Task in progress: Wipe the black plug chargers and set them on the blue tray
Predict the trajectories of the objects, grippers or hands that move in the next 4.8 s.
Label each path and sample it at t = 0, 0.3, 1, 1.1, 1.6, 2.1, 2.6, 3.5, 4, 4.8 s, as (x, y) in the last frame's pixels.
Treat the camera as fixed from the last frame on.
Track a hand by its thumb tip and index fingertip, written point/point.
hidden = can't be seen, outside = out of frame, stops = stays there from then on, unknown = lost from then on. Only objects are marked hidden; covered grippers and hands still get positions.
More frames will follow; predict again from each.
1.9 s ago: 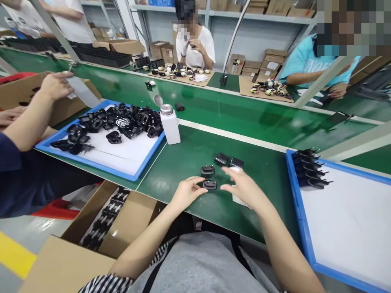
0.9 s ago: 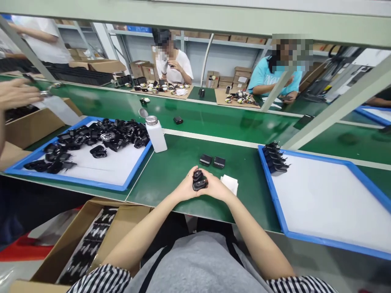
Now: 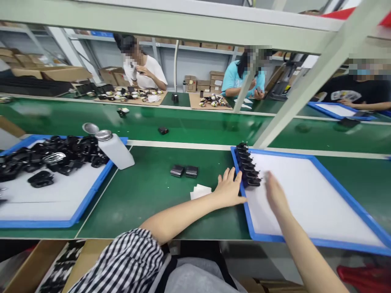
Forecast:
black charger body: (177, 171) (175, 172) (170, 176) (172, 175) (166, 186) (164, 190) (164, 190) hidden hidden hidden
black charger body: (191, 172) (191, 172) (191, 172) (191, 172) (171, 182) (173, 189) (173, 189) hidden hidden hidden
black charger body: (163, 130) (163, 130) (187, 146) (192, 163) (176, 182) (177, 187) (177, 187) (177, 187) (177, 187) (181, 189)
white wiping cloth: (200, 192) (200, 192) (200, 192) (200, 192) (200, 192) (200, 192) (200, 192) (152, 186) (156, 185) (190, 190)
left hand: (246, 201)/(239, 172) (185, 180)/(181, 162) (170, 183)/(171, 170) (172, 184)/(174, 169) (169, 198)/(170, 180) (155, 204)/(150, 178) (166, 205)/(158, 185) (166, 198)/(161, 171) (174, 197)/(168, 168) (177, 200)/(186, 185)
right hand: (273, 172)/(266, 167) (203, 129)/(203, 124) (186, 153)/(185, 145) (192, 170)/(190, 159) (173, 191)/(176, 175) (199, 191)/(203, 176) (185, 196)/(186, 172) (157, 193)/(152, 190) (168, 189)/(163, 185) (200, 180)/(199, 180)

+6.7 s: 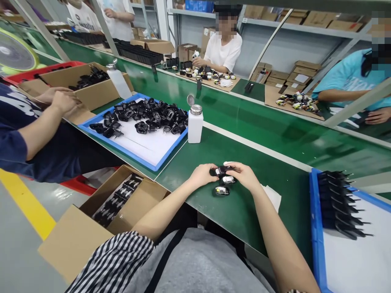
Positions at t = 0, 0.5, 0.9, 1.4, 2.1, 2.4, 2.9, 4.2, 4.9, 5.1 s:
black charger body: (219, 173) (222, 168) (227, 165) (223, 167) (219, 169) stops
black pronged charger cap: hidden hidden hidden hidden (142, 130) (237, 176) (229, 178) stops
black pronged charger cap: hidden hidden hidden hidden hidden hidden hidden (149, 130) (138, 125) (190, 164)
left hand: (216, 179)/(217, 169) (221, 170)/(221, 164) (224, 169)/(222, 167) (225, 174)/(217, 170) (152, 132)/(150, 129) (231, 175)/(231, 171) (224, 184)/(229, 178) (145, 134)/(146, 124) (142, 131)/(141, 126) (193, 167)/(190, 157)
right hand: (227, 170)/(226, 166) (224, 168)/(220, 161) (225, 169)/(223, 169) (224, 169)/(219, 167) (248, 172)/(246, 164) (231, 183)/(228, 169) (231, 183)/(225, 170) (245, 185)/(244, 172) (246, 193)/(241, 187) (233, 199)/(231, 184)

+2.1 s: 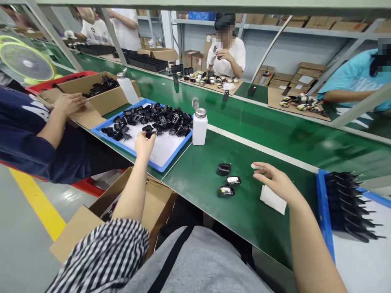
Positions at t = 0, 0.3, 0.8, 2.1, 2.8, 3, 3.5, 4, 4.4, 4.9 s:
black pronged charger cap: (150, 133) (241, 177) (234, 179) stops
black pronged charger cap: hidden hidden hidden (156, 133) (146, 129) (196, 165) (228, 193) (228, 191) (226, 190) (230, 192)
left hand: (159, 135)/(157, 132) (236, 175)/(236, 172) (229, 185)/(234, 179) (153, 137)/(154, 128) (150, 134)/(148, 129) (199, 168)/(195, 158) (228, 201)/(229, 184) (227, 197)/(227, 187) (226, 196)/(229, 188) (229, 200)/(223, 189)
right hand: (252, 173)/(250, 165) (236, 183)/(233, 169) (236, 183)/(230, 171) (250, 185)/(249, 173) (252, 193)/(246, 187) (238, 199)/(236, 184) (232, 195)/(230, 192) (230, 193)/(225, 186) (230, 193)/(225, 186) (233, 195)/(229, 188)

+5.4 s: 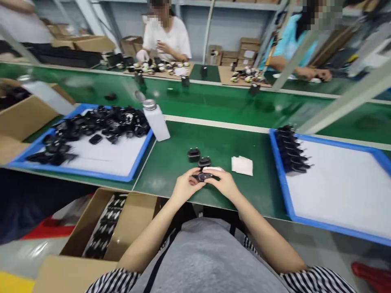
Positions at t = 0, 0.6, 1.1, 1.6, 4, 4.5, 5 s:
black charger body: (194, 156) (194, 156) (194, 156) (225, 159) hidden hidden hidden
black charger body: (205, 164) (205, 164) (205, 164) (224, 169) hidden hidden hidden
black charger body: (203, 178) (207, 179) (205, 178) (224, 181) hidden hidden hidden
black pronged charger cap: (194, 152) (194, 152) (194, 152) (225, 156) hidden hidden hidden
black pronged charger cap: (205, 160) (205, 160) (205, 160) (224, 167) hidden hidden hidden
black pronged charger cap: (204, 176) (208, 176) (205, 175) (224, 179) hidden hidden hidden
left hand: (204, 182)/(200, 170) (202, 182)/(199, 176) (202, 188)/(181, 154) (232, 187)/(228, 149) unknown
right hand: (205, 178)/(201, 172) (206, 180)/(201, 173) (209, 185)/(216, 155) (224, 187)/(232, 151) (190, 128)/(193, 120) (171, 104)/(179, 105) (186, 141)/(191, 122)

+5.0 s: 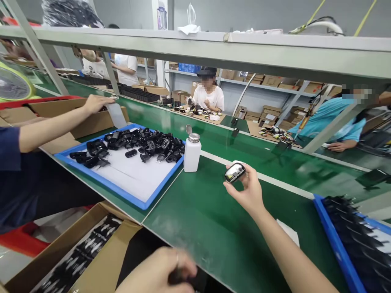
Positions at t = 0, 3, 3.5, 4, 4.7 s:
black charger body: (235, 172) hidden hidden (218, 231) (213, 226)
black pronged charger cap: hidden hidden (186, 192) (245, 218) (230, 219)
left hand: (198, 265)/(199, 250) (160, 163)/(154, 149) (184, 203)/(182, 184) (227, 251)/(218, 217) (221, 241)/(214, 215)

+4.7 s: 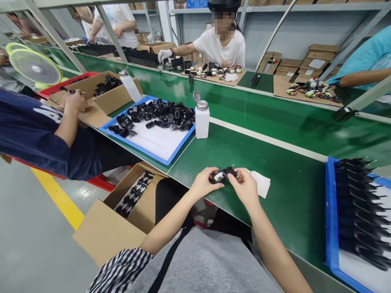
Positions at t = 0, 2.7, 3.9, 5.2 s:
black charger body: (218, 177) (223, 180) outside (388, 236)
black pronged charger cap: (230, 172) (224, 177) outside hidden
left hand: (223, 185)/(219, 170) (228, 188)/(228, 172) (218, 187)/(218, 181) (376, 253)/outside
right hand: (229, 173)/(231, 173) (222, 179)/(223, 183) outside (384, 242)/outside

